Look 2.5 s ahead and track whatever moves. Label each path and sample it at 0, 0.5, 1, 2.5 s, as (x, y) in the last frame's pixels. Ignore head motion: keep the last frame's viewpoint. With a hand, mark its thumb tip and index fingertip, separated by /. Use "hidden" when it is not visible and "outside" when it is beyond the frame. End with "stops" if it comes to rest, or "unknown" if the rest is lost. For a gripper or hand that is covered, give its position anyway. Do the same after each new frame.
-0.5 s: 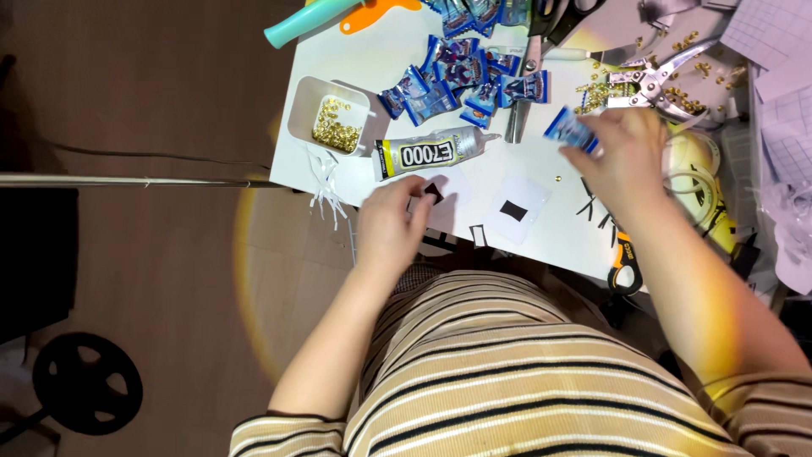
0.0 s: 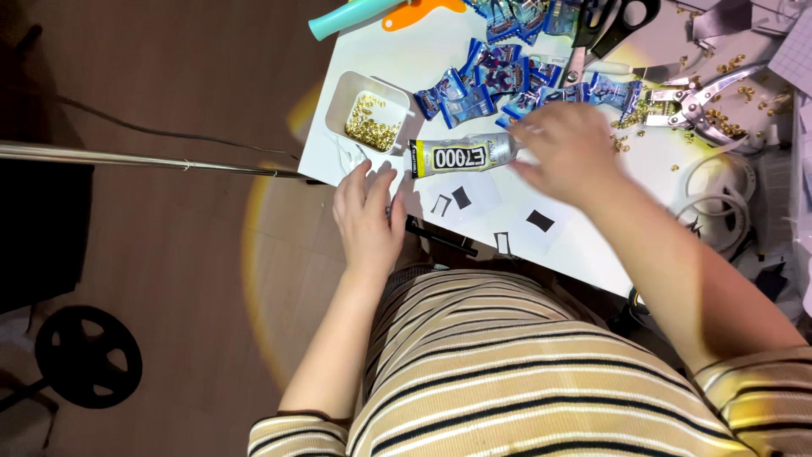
E7000 glue tube: (463, 155) (470, 133) (661, 128) (637, 156)
plastic tub of gold eyelets: (369, 114) (367, 101) stops
white paper piece with black rectangle: (462, 197) (462, 197) (462, 197) (473, 172)
small rectangular paper frame: (440, 204) (440, 204) (440, 202) (419, 176)
left hand: (397, 193)/(391, 172) (392, 162)/(389, 138) (440, 207)/(428, 192) (449, 233)/(453, 212)
right hand: (513, 156)/(513, 127) (502, 149)/(496, 130) (658, 169)/(685, 140) (474, 203)/(474, 189)

